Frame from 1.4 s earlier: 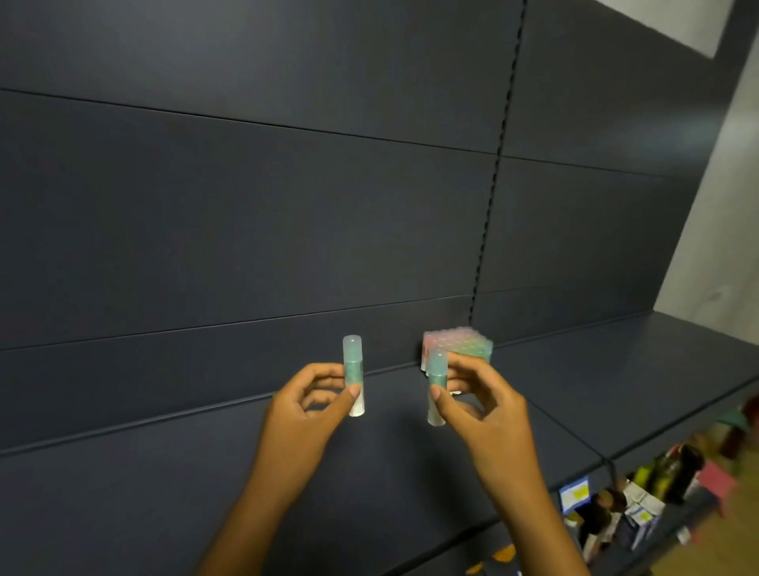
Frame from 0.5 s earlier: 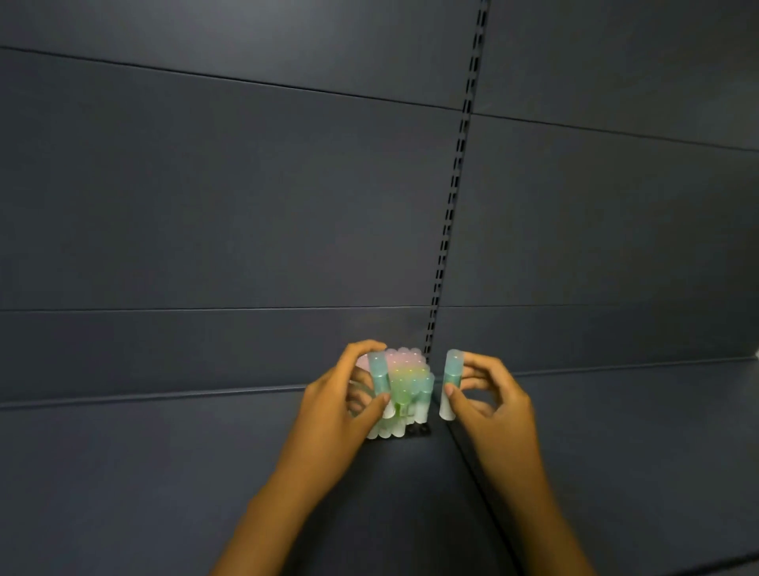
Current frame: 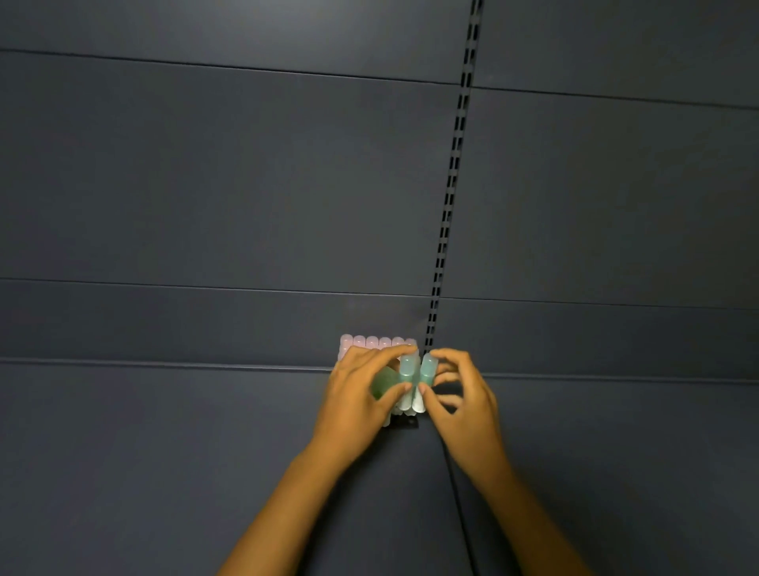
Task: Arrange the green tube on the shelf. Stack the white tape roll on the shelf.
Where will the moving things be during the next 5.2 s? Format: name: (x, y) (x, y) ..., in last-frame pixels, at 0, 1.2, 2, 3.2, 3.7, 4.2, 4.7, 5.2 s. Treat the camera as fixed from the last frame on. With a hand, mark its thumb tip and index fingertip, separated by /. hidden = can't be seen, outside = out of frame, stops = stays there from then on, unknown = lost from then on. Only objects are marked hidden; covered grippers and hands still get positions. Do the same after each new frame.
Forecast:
green tube with white base: (406, 382) (400, 401) (400, 401) hidden hidden hidden hidden hidden
green tube with white base: (425, 382) (420, 396) (414, 400) hidden hidden hidden hidden hidden
left hand: (409, 386)/(412, 346) (393, 403)/(386, 356) (347, 427)/(323, 400) outside outside outside outside outside
right hand: (422, 387)/(431, 356) (417, 397)/(424, 367) (409, 404)/(413, 376) outside outside outside outside outside

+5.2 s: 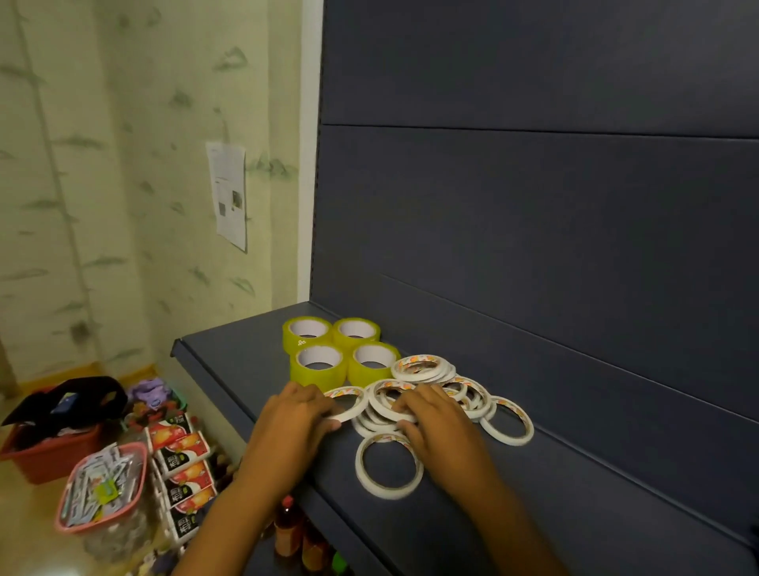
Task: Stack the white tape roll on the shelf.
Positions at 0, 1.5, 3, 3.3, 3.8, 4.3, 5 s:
white tape roll: (344, 404) outside outside outside outside stops
white tape roll: (394, 399) outside outside outside outside stops
left hand: (338, 424)/(343, 412) outside outside outside outside outside (471, 527)/(453, 472)

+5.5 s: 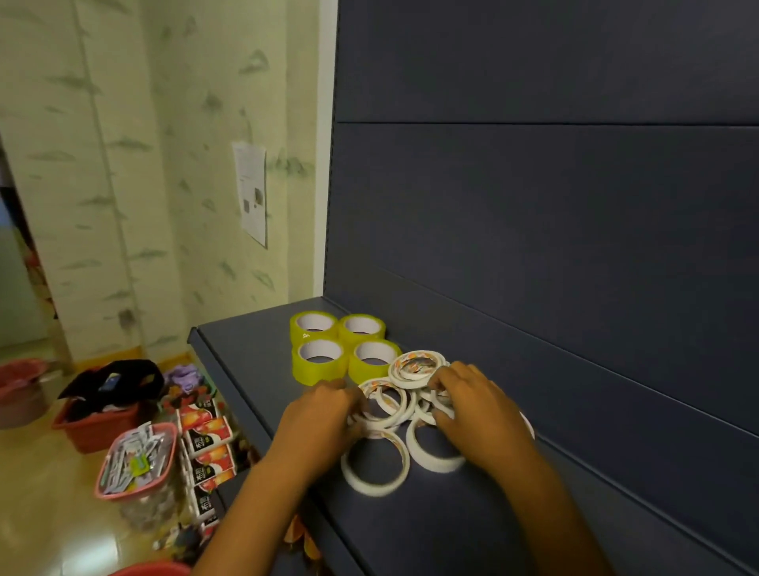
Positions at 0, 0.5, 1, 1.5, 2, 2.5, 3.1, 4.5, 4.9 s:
white tape roll: (382, 401) (383, 402) (406, 360) (614, 451) outside outside outside outside outside
white tape roll: (417, 366) (415, 366) (457, 340) outside hidden hidden hidden hidden hidden
left hand: (366, 417)/(369, 399) (361, 417)/(374, 410) (387, 377)/(397, 365) (605, 503)/(631, 501) unknown
right hand: (430, 402)/(427, 375) (412, 376)/(409, 359) (455, 358)/(453, 354) outside unknown

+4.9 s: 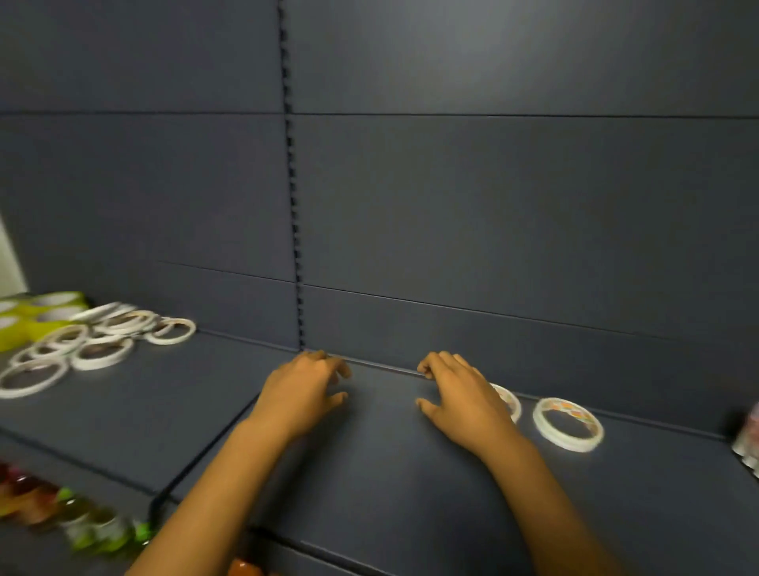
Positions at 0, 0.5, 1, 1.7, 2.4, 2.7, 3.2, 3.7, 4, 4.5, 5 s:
white tape roll: (31, 376) (31, 376) (31, 376) (29, 374) (15, 334) (24, 311) (161, 314) (350, 358) (437, 375) (492, 375) (491, 386)
white tape roll: (97, 312) (97, 312) (97, 312) (89, 313) (90, 295) (132, 285) (261, 317) (454, 368) (546, 391) (589, 388) (576, 398)
left hand: (348, 389)/(350, 366) (24, 387)/(38, 360) outside (28, 379)/(26, 374) (10, 341)/(9, 338) (14, 317)/(17, 314) (149, 333)/(151, 327) (347, 387)/(349, 381) (438, 406)/(438, 400) (493, 397)/(497, 389) (492, 408)/(493, 400)
right hand: (415, 396)/(418, 369) (146, 382)/(153, 349) (76, 347)/(80, 327) (78, 304)/(73, 298) (80, 298)/(74, 292) (118, 296)/(117, 294) (245, 334)/(247, 333) (450, 393)/(447, 392) (549, 423)/(544, 423) (590, 419)/(578, 412) (578, 426)/(568, 416)

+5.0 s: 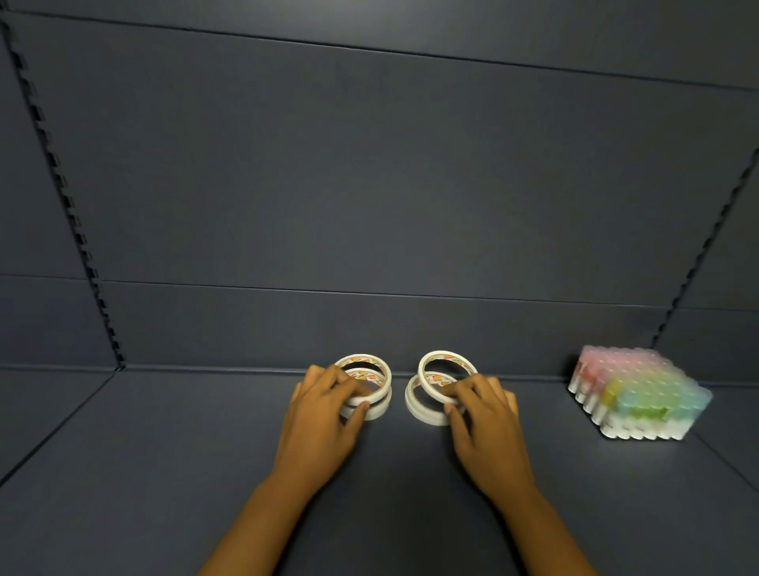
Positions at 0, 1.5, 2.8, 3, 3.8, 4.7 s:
white tape roll: (447, 376) (436, 386) stops
white tape roll: outside outside outside outside outside (28, 315)
left hand: (364, 404)/(365, 394) (203, 436)/(203, 399) outside outside outside outside
right hand: (451, 405)/(441, 396) (327, 424)/(330, 391) outside outside outside outside

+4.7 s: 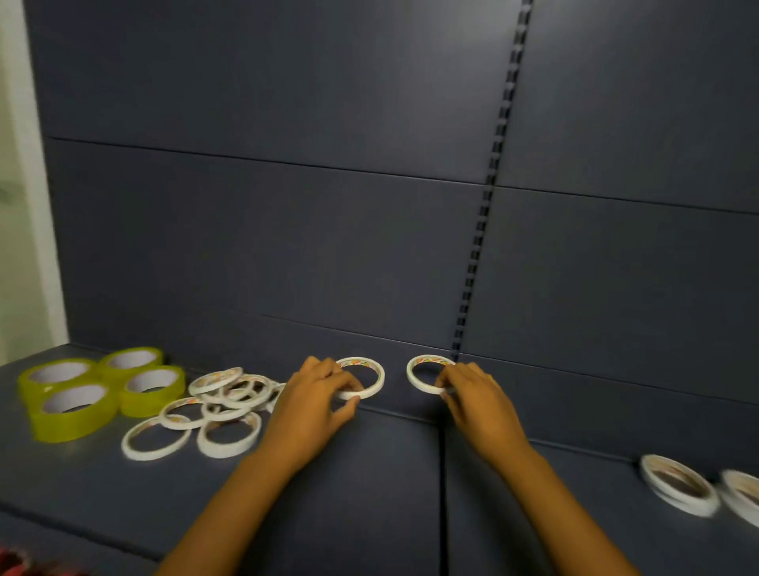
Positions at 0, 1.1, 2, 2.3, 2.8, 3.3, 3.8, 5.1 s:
white tape roll: (358, 378) (720, 447) (710, 474) (701, 477) (712, 480) (715, 484) (715, 484) hidden
white tape roll: (432, 374) outside outside outside (756, 493) outside outside hidden
left hand: (357, 399)/(361, 390) (742, 477)/(747, 470) (739, 503)/(723, 496) (723, 507)/(713, 495) (734, 508)/(713, 497) (710, 496)/(702, 472) (482, 492)/(468, 466) (189, 421)/(193, 405)
right hand: (446, 392)/(441, 386) outside outside outside outside outside (554, 489)/(546, 462) (240, 382)/(232, 374)

